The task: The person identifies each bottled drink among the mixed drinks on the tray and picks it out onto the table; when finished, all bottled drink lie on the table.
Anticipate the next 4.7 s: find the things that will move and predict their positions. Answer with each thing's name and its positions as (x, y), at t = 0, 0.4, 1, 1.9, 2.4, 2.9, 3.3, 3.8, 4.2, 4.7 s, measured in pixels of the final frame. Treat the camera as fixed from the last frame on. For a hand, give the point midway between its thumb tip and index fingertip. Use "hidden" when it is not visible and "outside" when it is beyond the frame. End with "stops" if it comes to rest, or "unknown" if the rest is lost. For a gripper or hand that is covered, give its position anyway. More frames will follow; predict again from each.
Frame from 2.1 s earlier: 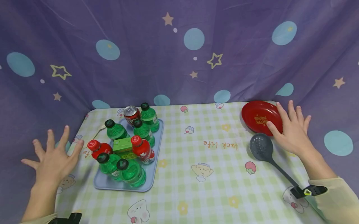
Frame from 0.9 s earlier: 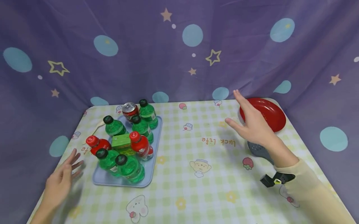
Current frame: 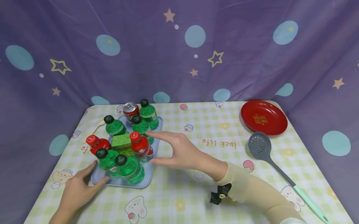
green soda bottle with black cap: (131, 169) (131, 169) (131, 169) (132, 170) (148, 156) (165, 128) (173, 114) (178, 107) stops
right hand: (145, 147) (128, 155) (117, 163) (117, 165) (135, 148) (155, 117) (164, 101) (170, 94) stops

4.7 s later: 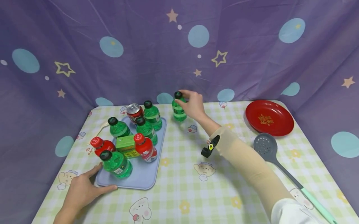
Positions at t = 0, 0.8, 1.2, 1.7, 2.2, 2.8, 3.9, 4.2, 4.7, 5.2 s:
green soda bottle with black cap: (152, 116) (152, 116) (152, 116) (152, 116) (152, 116) (152, 115) (153, 113) (154, 108) (161, 103) (185, 99)
right hand: (172, 96) (173, 97) (173, 97) (156, 87) (143, 96) (142, 106) (145, 105) (145, 100) (152, 95) (177, 92)

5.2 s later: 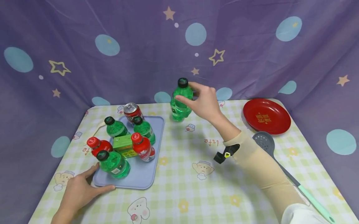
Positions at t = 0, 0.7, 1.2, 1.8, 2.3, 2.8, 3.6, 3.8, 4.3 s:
green soda bottle with black cap: (182, 98) (197, 101) (195, 104) stops
right hand: (175, 91) (192, 91) (191, 95) (188, 97) (189, 97) (186, 90) (152, 100) (144, 113) (137, 131)

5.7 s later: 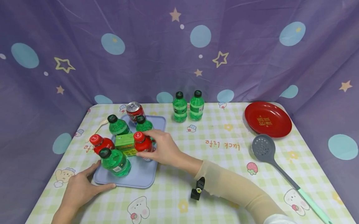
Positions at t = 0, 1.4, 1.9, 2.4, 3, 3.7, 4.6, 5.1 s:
red drink bottle with red cap: (145, 146) (181, 121) (201, 110) (211, 107) (216, 106) stops
right hand: (134, 145) (174, 117) (195, 106) (207, 102) (211, 100) (211, 100) (210, 99) (206, 86)

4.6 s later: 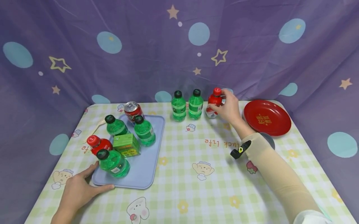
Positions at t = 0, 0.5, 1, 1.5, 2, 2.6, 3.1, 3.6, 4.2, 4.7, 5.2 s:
green soda bottle with black cap: (144, 131) (144, 131) (144, 131) (144, 131) (144, 131) (144, 131) (144, 130) (148, 128) (164, 120) (182, 117) (200, 118)
right hand: (209, 98) (205, 85) (172, 96) (146, 115) (138, 125) (137, 128) (137, 127) (141, 124) (157, 116) (176, 113) (195, 114)

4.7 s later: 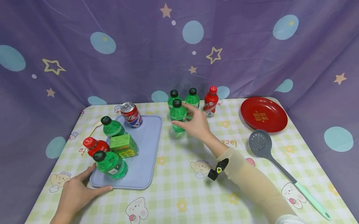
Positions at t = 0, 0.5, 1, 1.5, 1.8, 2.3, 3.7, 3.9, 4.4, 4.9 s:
green soda bottle with black cap: (178, 116) (197, 117) (217, 112) (229, 106) (231, 104) (230, 102) (228, 101) (228, 101) stops
right hand: (172, 113) (191, 113) (212, 108) (225, 103) (227, 100) (226, 98) (224, 97) (225, 93) (201, 75) (156, 86)

